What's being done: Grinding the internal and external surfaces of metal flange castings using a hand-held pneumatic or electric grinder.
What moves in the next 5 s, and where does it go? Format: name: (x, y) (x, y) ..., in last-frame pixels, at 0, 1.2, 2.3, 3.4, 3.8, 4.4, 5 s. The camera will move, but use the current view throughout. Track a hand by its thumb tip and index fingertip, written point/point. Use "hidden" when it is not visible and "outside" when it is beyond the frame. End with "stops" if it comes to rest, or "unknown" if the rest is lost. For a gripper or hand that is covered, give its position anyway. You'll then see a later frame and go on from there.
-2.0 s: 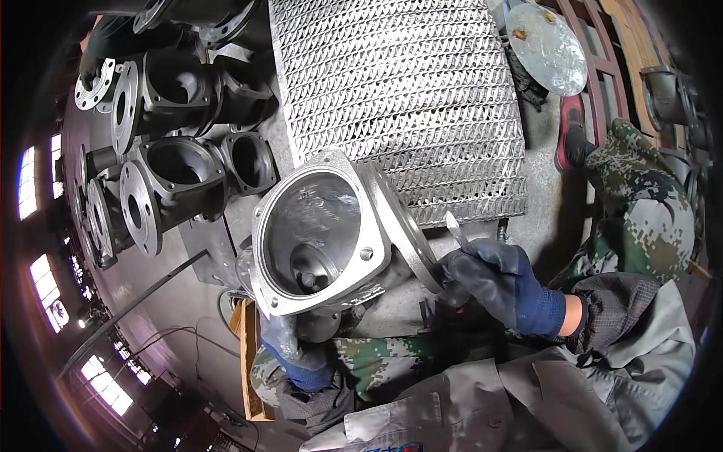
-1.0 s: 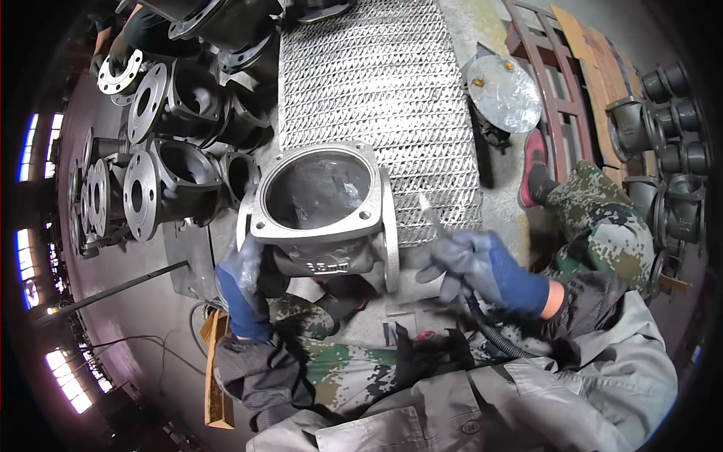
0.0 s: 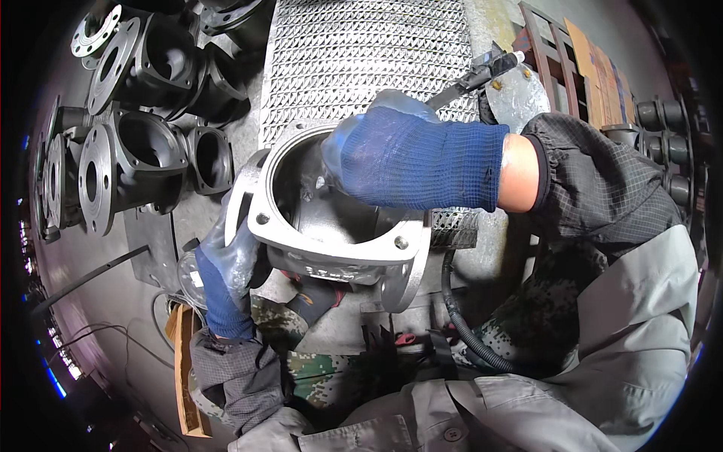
flat metal scraper with taped end: (443, 97) (418, 87) (431, 82) (429, 92) (438, 85) (437, 90) (430, 90)
right hand: (372, 185)/(371, 181) (346, 172)/(354, 175) (359, 164)/(362, 161) (359, 174)/(355, 175) (357, 165)/(354, 166) (342, 170)/(343, 167) (327, 185)/(352, 179)

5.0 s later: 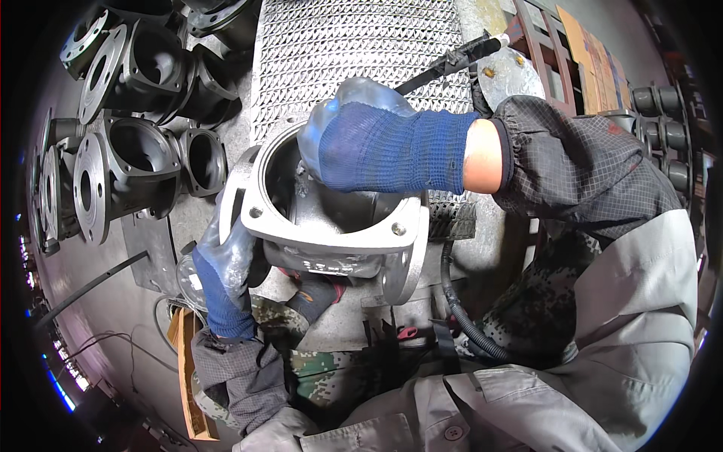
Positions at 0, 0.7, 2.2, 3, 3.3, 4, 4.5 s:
silver 65mm flanged valve casting: (324, 216) (324, 215) (324, 213) (322, 194) (333, 193) (344, 185) (350, 220)
flat metal scraper with taped end: (420, 79) (432, 73) (424, 105) (484, 162) (462, 174) (441, 176) (451, 201)
left hand: (250, 219)/(237, 198) (249, 218)/(236, 195) (247, 225)/(235, 203) (258, 238)/(252, 211) (253, 195)/(262, 164) (240, 163)/(279, 152) (232, 250)/(227, 203)
right hand: (319, 181)/(344, 174) (344, 132)/(343, 132) (357, 198)/(350, 198) (504, 194)/(474, 174) (469, 202)/(443, 178) (451, 196)/(434, 178) (444, 207)/(428, 201)

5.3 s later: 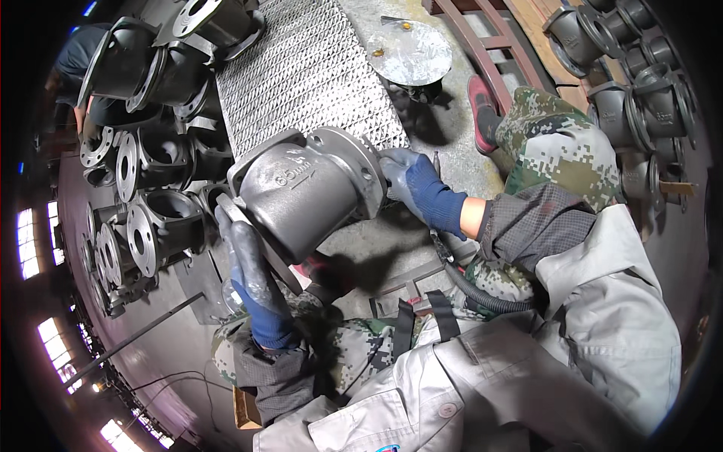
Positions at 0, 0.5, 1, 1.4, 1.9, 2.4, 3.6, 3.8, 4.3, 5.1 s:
silver 65mm flanged valve casting: (303, 197) (312, 233) (302, 246) (297, 238) (309, 210) (274, 227) (274, 223) (274, 222) (276, 222) (283, 219)
flat metal scraper with taped end: (384, 158) (372, 142) (317, 133) (354, 156) (372, 142) (311, 126) (315, 288) (302, 284) (280, 282) (287, 281)
left hand: (229, 231)/(237, 202) (246, 263)/(247, 235) (218, 277)/(243, 250) (211, 265)/(233, 245) (277, 244)/(232, 220) (215, 264)/(223, 242) (205, 262)/(217, 241) (203, 270)/(212, 242) (211, 280)/(223, 247) (215, 273)/(234, 245)
right hand: (379, 159)/(371, 158) (374, 148)/(361, 154) (322, 145)/(314, 154) (358, 165)/(347, 165) (373, 153)/(364, 155) (323, 140)/(311, 144) (318, 302)/(282, 269) (303, 300)/(265, 272) (294, 304)/(266, 269) (294, 298)/(279, 272)

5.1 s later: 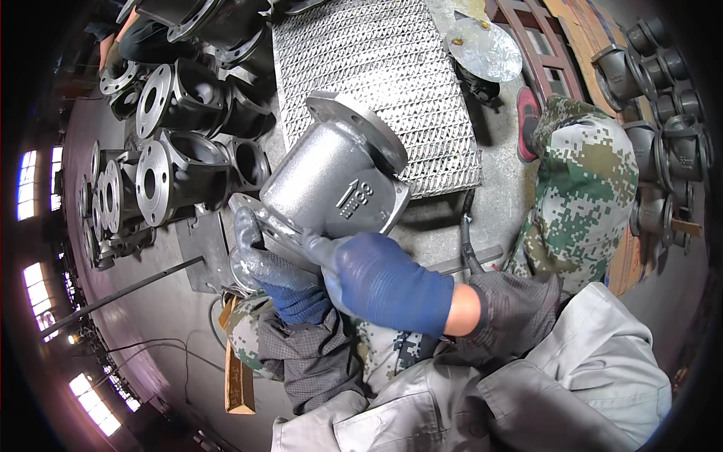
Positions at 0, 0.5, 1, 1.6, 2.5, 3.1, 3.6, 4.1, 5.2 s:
flat metal scraper with taped end: (328, 249) (376, 288) (376, 291) (330, 255) (336, 266) (332, 261) (328, 261) (330, 258) (368, 280)
left hand: (236, 230)/(263, 201) (232, 227)/(257, 206) (235, 229)/(254, 202) (258, 239)/(261, 221) (249, 254)/(244, 228) (272, 260)/(249, 239) (247, 244)/(247, 224) (260, 243)/(251, 224) (240, 242)/(247, 212)
right hand: (334, 269)/(319, 238) (332, 255)/(314, 258) (322, 258)/(306, 253) (333, 277)/(319, 249) (337, 279)/(314, 256) (327, 275)/(318, 274) (329, 274)/(314, 251) (347, 278)/(328, 244) (339, 260)/(325, 265)

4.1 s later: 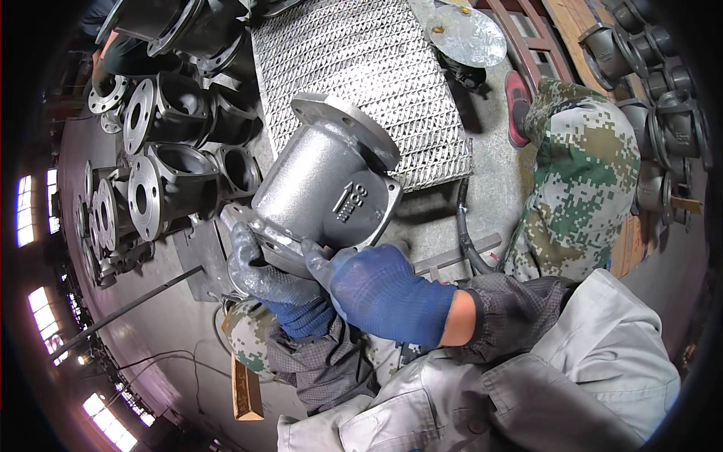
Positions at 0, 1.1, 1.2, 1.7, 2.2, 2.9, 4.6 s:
silver 65mm flanged valve casting: (319, 183) (318, 184) (315, 185) (314, 183) (318, 186) (297, 177) (303, 155)
flat metal scraper with taped end: (322, 258) (360, 278) (362, 282) (353, 267) (239, 226) (347, 220) (436, 170)
flexible-shaft grinder with pink tip: (462, 199) (462, 199) (462, 199) (462, 199) (462, 199) (462, 199) (433, 201)
left hand: (250, 248)/(241, 229) (231, 248)/(237, 218) (236, 246)/(246, 218) (232, 237)/(241, 213) (237, 236)/(233, 221) (192, 199)/(217, 189) (254, 159)/(271, 154)
right hand: (340, 277)/(318, 244) (328, 260)/(316, 266) (328, 263)/(314, 269) (331, 259)/(313, 252) (279, 258)/(240, 204) (368, 227)/(328, 204) (451, 178)/(447, 179)

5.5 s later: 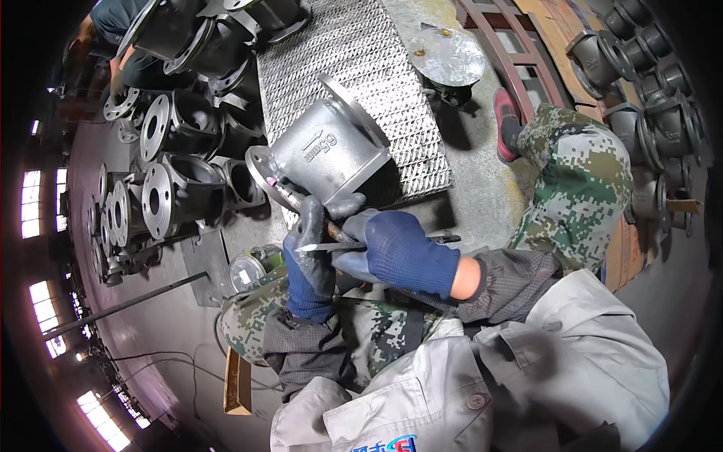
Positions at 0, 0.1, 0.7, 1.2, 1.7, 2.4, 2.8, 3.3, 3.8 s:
silver 65mm flanged valve casting: (323, 150) (323, 150) (323, 150) (323, 150) (323, 150) (323, 150) (323, 150) (313, 161) (324, 179)
flat metal scraper with taped end: (364, 245) (369, 235) (340, 203) (338, 199) (321, 198) (395, 234) (472, 167) (413, 115) (368, 120)
flexible-shaft grinder with pink tip: (316, 217) (318, 217) (323, 219) (323, 215) (311, 207) (376, 196) (470, 168) (458, 228) (458, 228)
left hand: (303, 201)/(348, 204) (299, 204)/(341, 201) (309, 203)/(337, 205) (303, 196)/(336, 212) (292, 205)/(320, 211) (386, 187)/(405, 191) (334, 166)/(345, 151) (241, 187)/(257, 169) (251, 185)/(275, 169)
right hand: (333, 259)/(352, 241) (328, 248)/(340, 263) (319, 212)/(325, 261) (323, 214)/(325, 251) (310, 206)/(317, 253) (392, 240)/(397, 227) (462, 180)/(459, 183) (391, 109)/(391, 111) (350, 114)/(355, 130)

